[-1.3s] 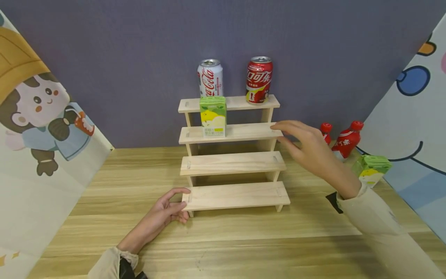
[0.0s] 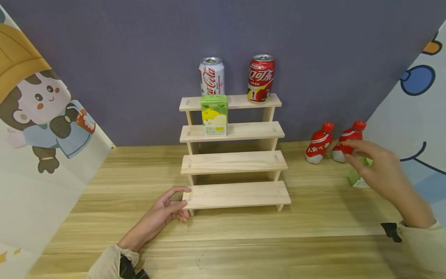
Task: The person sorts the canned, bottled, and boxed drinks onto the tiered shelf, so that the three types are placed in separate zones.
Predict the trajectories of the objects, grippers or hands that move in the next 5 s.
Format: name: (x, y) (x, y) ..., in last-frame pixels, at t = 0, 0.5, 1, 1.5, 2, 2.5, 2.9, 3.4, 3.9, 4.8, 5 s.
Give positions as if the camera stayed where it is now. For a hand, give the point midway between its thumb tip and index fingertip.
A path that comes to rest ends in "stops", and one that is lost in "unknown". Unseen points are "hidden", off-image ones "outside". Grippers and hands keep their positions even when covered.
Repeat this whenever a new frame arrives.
green and yellow juice box: (358, 176) (358, 176) (361, 170) (366, 172) (367, 173) (366, 175) (360, 176) (338, 169) (316, 161) (306, 150) (301, 144)
right hand: (346, 152) (359, 153) (377, 163) (377, 163) (378, 163) (375, 165) (365, 163) (344, 159) (325, 154) (320, 139) (315, 132)

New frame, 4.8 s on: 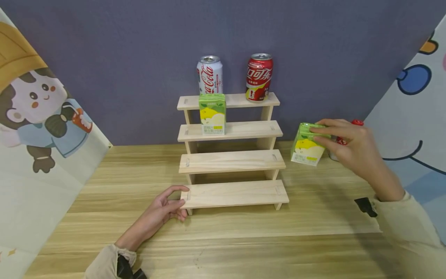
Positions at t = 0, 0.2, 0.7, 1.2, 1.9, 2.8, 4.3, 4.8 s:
green and yellow juice box: (309, 144) (305, 139) (284, 123) (263, 113) stops
right hand: (318, 137) (313, 130) (290, 111) (266, 99) (267, 99) (275, 101) (317, 122) (329, 124)

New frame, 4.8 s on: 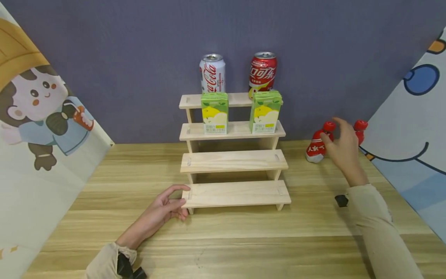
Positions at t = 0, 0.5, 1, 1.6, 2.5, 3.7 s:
small red bottle: (318, 143) (318, 141) (318, 141) (318, 142) (315, 139) (309, 132)
right hand: (332, 124) (326, 130) (327, 130) (326, 130) (322, 128) (317, 121)

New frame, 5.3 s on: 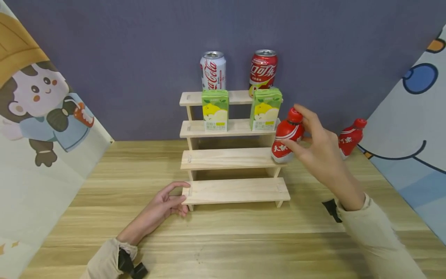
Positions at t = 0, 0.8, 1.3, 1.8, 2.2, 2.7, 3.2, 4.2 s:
small red bottle: (287, 137) (241, 140) (225, 140) (218, 138) stops
right hand: (292, 126) (239, 129) (220, 128) (213, 125) (216, 126) (224, 130) (241, 136) (298, 122)

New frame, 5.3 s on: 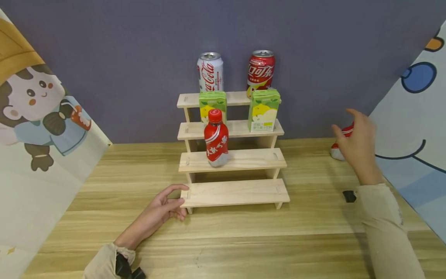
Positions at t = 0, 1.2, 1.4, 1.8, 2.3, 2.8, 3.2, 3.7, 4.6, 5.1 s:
small red bottle: (341, 144) (344, 140) (344, 140) (343, 141) (344, 141) (338, 141) (332, 137) (322, 133) (314, 129) (309, 130)
right hand: (345, 116) (355, 128) (356, 128) (358, 129) (357, 128) (350, 128) (342, 125) (331, 122) (321, 117) (315, 121)

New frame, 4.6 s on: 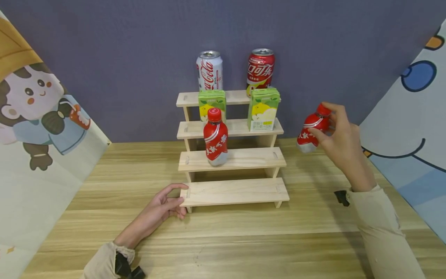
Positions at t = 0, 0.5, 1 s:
small red bottle: (314, 129) (308, 130) (300, 133)
right hand: (320, 116) (314, 120) (303, 123)

